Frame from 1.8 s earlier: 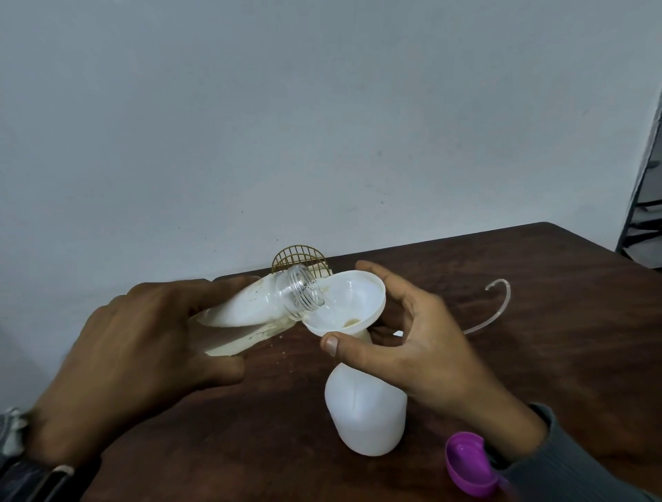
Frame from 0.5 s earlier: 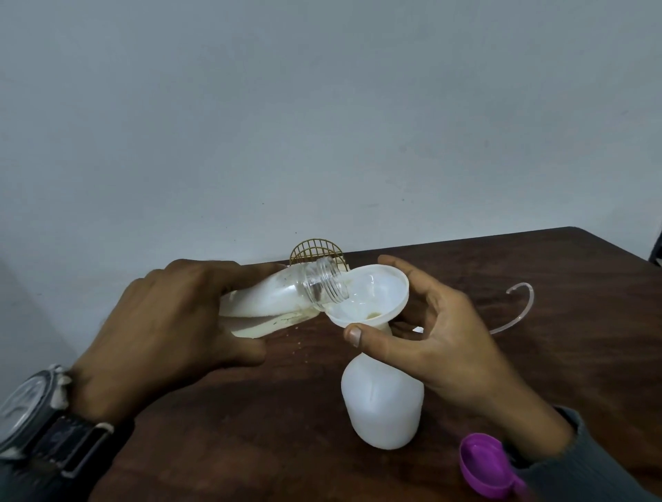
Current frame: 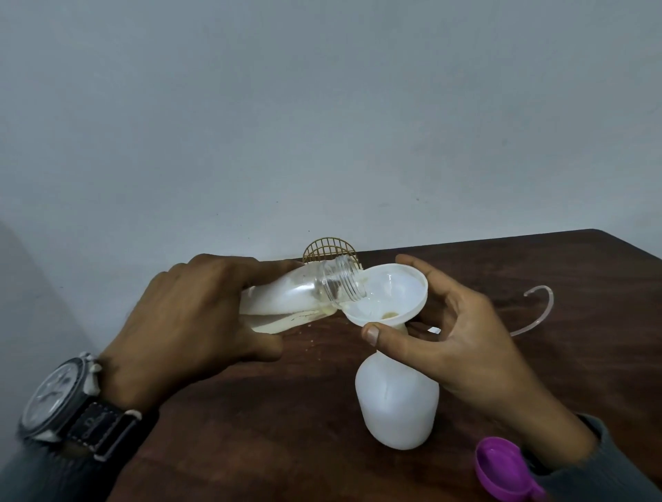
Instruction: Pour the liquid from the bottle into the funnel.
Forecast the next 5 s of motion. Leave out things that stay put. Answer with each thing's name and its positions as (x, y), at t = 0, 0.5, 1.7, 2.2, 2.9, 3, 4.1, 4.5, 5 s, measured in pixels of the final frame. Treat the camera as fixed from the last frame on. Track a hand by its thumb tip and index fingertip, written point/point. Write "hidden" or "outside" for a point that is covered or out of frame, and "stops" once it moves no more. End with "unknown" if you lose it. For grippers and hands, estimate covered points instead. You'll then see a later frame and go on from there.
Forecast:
left hand: (275, 350)/(311, 252) (274, 350)/(307, 260) (270, 342)/(304, 258) stops
right hand: (376, 351)/(385, 277) (366, 348)/(384, 264) (379, 350)/(388, 278) (378, 349)/(389, 273) (380, 348)/(390, 275) (379, 347)/(391, 275) (366, 343)/(392, 270) (383, 349)/(390, 277) (364, 338)/(393, 266)

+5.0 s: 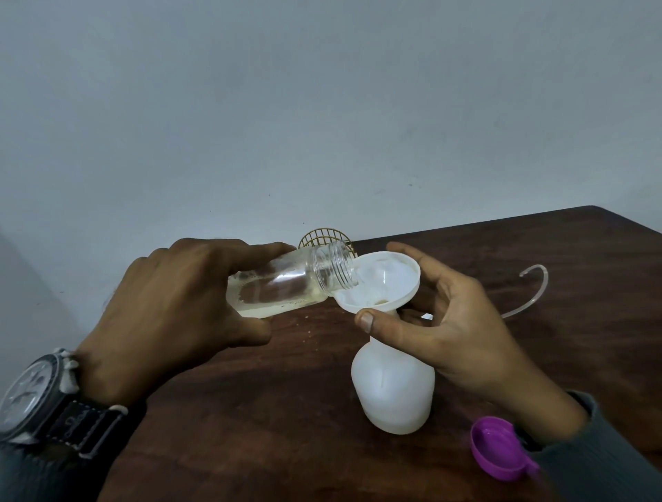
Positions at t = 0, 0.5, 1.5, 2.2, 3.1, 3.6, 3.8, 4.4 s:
right hand: (350, 325)/(375, 251) (361, 334)/(374, 258) (361, 328)/(374, 249) (353, 322)/(374, 257) (357, 329)/(375, 257) (358, 322)/(380, 253) (358, 324)/(381, 256) (363, 333)/(380, 255)

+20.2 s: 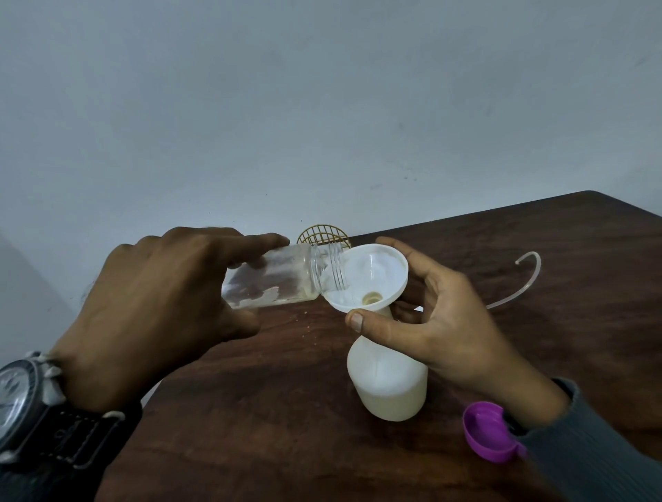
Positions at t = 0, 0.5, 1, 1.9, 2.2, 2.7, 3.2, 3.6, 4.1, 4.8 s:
clear glass bottle: (229, 281) (229, 280) (229, 280) (230, 278) (230, 278) (235, 269) (236, 261) (241, 248) (253, 223) (301, 181)
left hand: (244, 317)/(284, 238) (242, 321)/(284, 240) (237, 326)/(283, 245) (238, 328)/(284, 246) (235, 326)/(284, 246) (275, 284)/(295, 227) (241, 295)/(291, 236) (244, 280)/(305, 226) (247, 254)/(321, 220) (302, 211)/(355, 212)

